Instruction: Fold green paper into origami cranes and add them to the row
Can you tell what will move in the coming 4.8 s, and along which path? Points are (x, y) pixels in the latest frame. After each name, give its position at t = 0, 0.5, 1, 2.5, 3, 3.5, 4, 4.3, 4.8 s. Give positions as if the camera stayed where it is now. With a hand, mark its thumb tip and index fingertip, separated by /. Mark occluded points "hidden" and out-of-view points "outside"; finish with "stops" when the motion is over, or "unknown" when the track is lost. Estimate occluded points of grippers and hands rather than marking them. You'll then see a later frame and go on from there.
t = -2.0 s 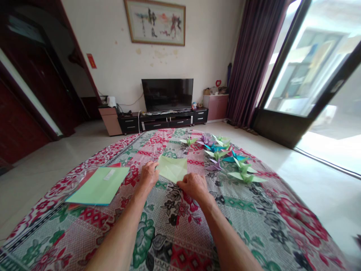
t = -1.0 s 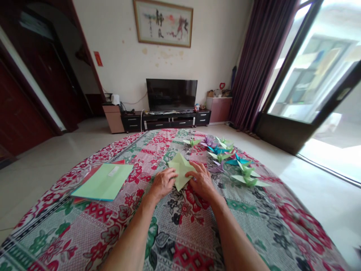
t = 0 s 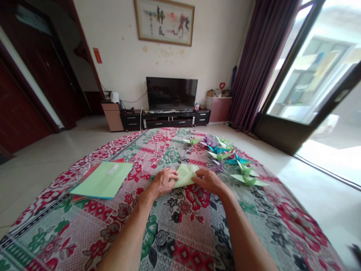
left hand: (173, 180)/(180, 182) (179, 183)/(176, 188) (178, 181)/(176, 186) (177, 181)/(176, 186) (171, 188)/(169, 190) (161, 192)/(161, 195) (155, 191)/(156, 195) (167, 177)/(169, 178) (177, 184)/(179, 187)
right hand: (194, 178)/(196, 183) (194, 177)/(193, 179) (193, 176)/(193, 177) (193, 176)/(190, 174) (192, 175)/(187, 173) stops

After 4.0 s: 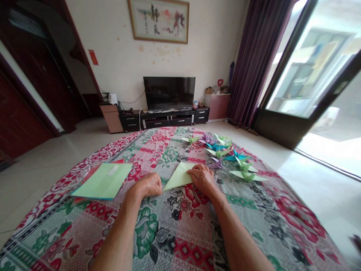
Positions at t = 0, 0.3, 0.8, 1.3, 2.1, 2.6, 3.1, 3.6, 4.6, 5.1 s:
left hand: (155, 191)/(156, 194) (166, 176)/(168, 177) (177, 183)/(179, 185) (180, 185)/(177, 185) (183, 184)/(177, 184) (165, 192)/(159, 194) (175, 180)/(171, 171) (161, 175)/(166, 163) (166, 180)/(166, 179) (162, 179)/(167, 168)
right hand: (191, 174)/(187, 173) (192, 174)/(186, 172) (191, 174)/(186, 172) (185, 180)/(187, 172) (186, 175)/(183, 172) (185, 177)/(184, 173) (188, 175)/(186, 173) (192, 178)/(187, 177) (192, 174)/(186, 172) (186, 169)/(188, 160)

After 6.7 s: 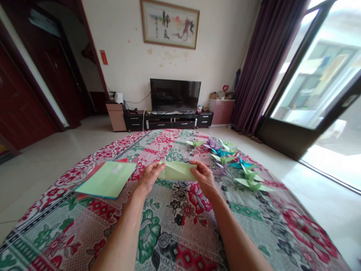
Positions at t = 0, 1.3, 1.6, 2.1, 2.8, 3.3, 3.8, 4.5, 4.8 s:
light green origami paper sheet: (178, 172) (179, 171) (179, 171) (179, 171) (179, 172) (179, 174) (179, 179) stops
left hand: (167, 164)/(166, 165) (166, 166)/(165, 167) (167, 167)/(165, 167) (167, 167)/(165, 168) (167, 168)/(165, 170) (168, 168)/(165, 172) (167, 174)/(165, 175) stops
right hand: (191, 169)/(191, 163) (194, 167)/(195, 161) (195, 166)/(196, 161) (196, 165)/(196, 164) (196, 166)/(197, 166) (195, 167)/(195, 167) (196, 173)/(192, 173) stops

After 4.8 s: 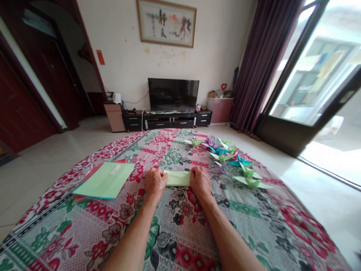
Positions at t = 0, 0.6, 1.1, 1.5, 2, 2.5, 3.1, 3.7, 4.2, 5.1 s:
right hand: (194, 173)/(191, 173) (194, 173)/(190, 173) (193, 172)/(190, 171) (188, 175)/(190, 173) (185, 182)/(190, 173) (197, 181)/(195, 177) (185, 183)/(183, 182) (187, 184)/(184, 180) (188, 183)/(184, 179) (195, 169)/(192, 170)

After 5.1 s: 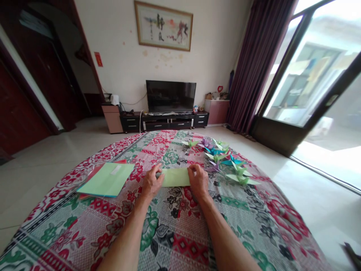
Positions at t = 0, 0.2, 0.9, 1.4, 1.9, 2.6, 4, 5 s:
light green origami paper sheet: (175, 177) (174, 175) (180, 174) (169, 164) (173, 179) (173, 173) (171, 170) (170, 170)
left hand: (161, 174)/(162, 164) (162, 172)/(161, 160) (167, 172)/(170, 172) (157, 166)/(155, 166) (162, 183)/(163, 182) (162, 174)/(160, 178) unknown
right hand: (190, 168)/(188, 169) (190, 167)/(188, 168) (196, 163)/(186, 167) (192, 175)/(187, 164) (189, 182)/(184, 183) (184, 171)/(186, 169) (183, 167)/(183, 165) (184, 164)/(182, 165)

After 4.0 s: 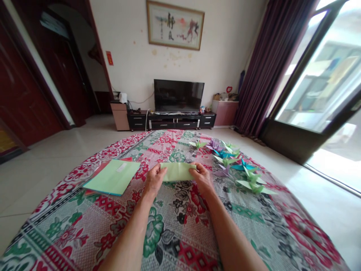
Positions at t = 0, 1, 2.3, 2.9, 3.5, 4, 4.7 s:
light green origami paper sheet: (178, 172) (177, 172) (178, 172) (177, 179) (177, 180) stops
right hand: (191, 169)/(190, 168) (192, 166)/(190, 167) (193, 166)/(192, 167) (192, 172)/(189, 173) (192, 173)/(189, 173) (185, 174)/(184, 176) (190, 182)/(187, 177)

